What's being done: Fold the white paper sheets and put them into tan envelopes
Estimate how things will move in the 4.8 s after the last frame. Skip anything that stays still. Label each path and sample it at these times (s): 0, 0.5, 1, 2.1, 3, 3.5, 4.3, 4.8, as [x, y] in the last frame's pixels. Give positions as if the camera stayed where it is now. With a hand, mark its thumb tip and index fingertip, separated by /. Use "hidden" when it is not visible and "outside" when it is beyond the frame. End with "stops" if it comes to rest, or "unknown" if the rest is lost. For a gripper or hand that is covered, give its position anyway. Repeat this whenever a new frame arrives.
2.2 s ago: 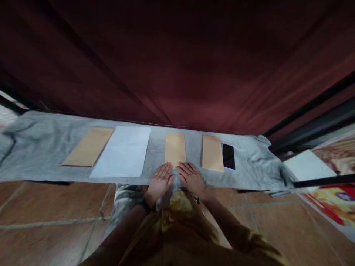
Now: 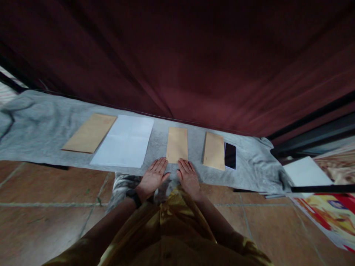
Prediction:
left hand: [169, 174]/[168, 163] [176, 176]/[177, 163] [177, 175]/[178, 164] unknown
right hand: [178, 172]/[177, 162] [181, 172]/[179, 162] [181, 173]/[180, 163] [185, 172]/[185, 163] [188, 161]/[186, 160] [182, 158]/[184, 162] [182, 155]/[179, 156] [177, 158]/[175, 156]

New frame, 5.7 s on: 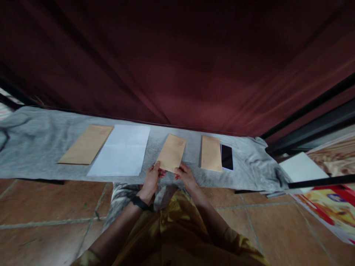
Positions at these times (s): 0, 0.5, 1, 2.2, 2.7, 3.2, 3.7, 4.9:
tan envelope: [172, 153] [177, 144] [183, 151] [179, 153] stops
left hand: [162, 160]/[163, 168] [171, 163]/[173, 154] [181, 171]/[179, 161] [171, 166]/[169, 158] [170, 166]/[169, 160] [170, 169]/[169, 162] [185, 186]/[188, 172] [176, 185]/[177, 173]
right hand: [174, 168]/[173, 168] [170, 172]/[174, 157] [173, 171]/[169, 171] unknown

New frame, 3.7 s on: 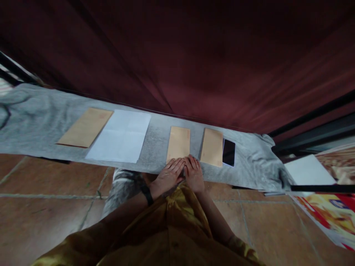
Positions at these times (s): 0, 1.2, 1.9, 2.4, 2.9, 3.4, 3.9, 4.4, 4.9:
left hand: [182, 177]/[186, 164] [172, 175]/[175, 164] [169, 164]/[170, 156] [171, 160]/[171, 155] unknown
right hand: [186, 167]/[185, 158] [186, 169]/[186, 160] [188, 165]/[187, 159] [189, 162]/[188, 158] [191, 163]/[192, 158] [192, 163]/[194, 162] [214, 164]/[212, 159] [225, 167]/[222, 164] [220, 166]/[218, 162]

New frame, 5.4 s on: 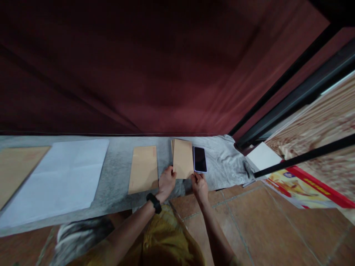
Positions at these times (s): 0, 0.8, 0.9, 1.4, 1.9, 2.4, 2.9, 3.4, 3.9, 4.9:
tan envelope: [144, 168] [144, 168] [144, 168] [144, 168] [144, 168] [144, 168] [144, 168] [144, 168] [150, 162] [151, 162]
left hand: [174, 173]/[176, 172] [172, 174]/[173, 166] [173, 174]/[173, 166] [176, 180]/[175, 168] [176, 180]/[177, 172] [155, 182]/[153, 171] [134, 195]/[133, 185] [132, 198]/[137, 184] [141, 190]/[139, 174] [147, 188]/[146, 185]
right hand: [194, 176]/[193, 173] [192, 176]/[192, 170] [192, 176]/[193, 169] [193, 175]/[192, 170] [193, 176]/[193, 170] [188, 181]/[186, 174] [159, 185]/[158, 182] [153, 183]/[155, 182] [159, 183]/[161, 183] [162, 185]/[162, 182]

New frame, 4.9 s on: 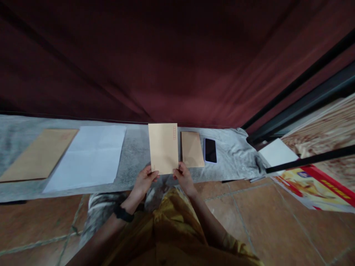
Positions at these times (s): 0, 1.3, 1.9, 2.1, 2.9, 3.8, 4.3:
tan envelope: [164, 149] [183, 145] [191, 146] stops
left hand: [162, 171]/[160, 169] [177, 163]/[174, 159] [183, 163]/[182, 157] [184, 162]/[183, 156] [185, 162]/[183, 156] [185, 166]/[186, 159] [182, 167]/[187, 160]
right hand: [174, 170]/[174, 167] [194, 162]/[192, 159] [201, 162]/[200, 160] [202, 161]/[201, 160] [204, 163]/[203, 161] stops

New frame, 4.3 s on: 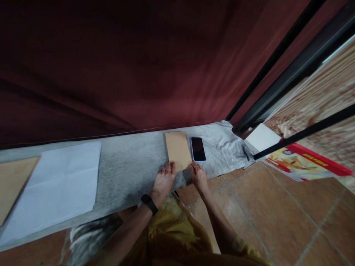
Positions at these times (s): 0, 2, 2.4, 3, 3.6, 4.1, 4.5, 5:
left hand: [170, 173]/[175, 164] [171, 162]/[173, 158] [171, 163]/[172, 156] [170, 176]/[177, 167] [172, 176]/[178, 169] [173, 176]/[178, 170] [171, 179]/[179, 166] [151, 188]/[149, 174]
right hand: [191, 166]/[190, 162] [184, 155]/[184, 158] [185, 154]/[184, 157] [186, 161]/[186, 162] [187, 165]/[188, 163] unknown

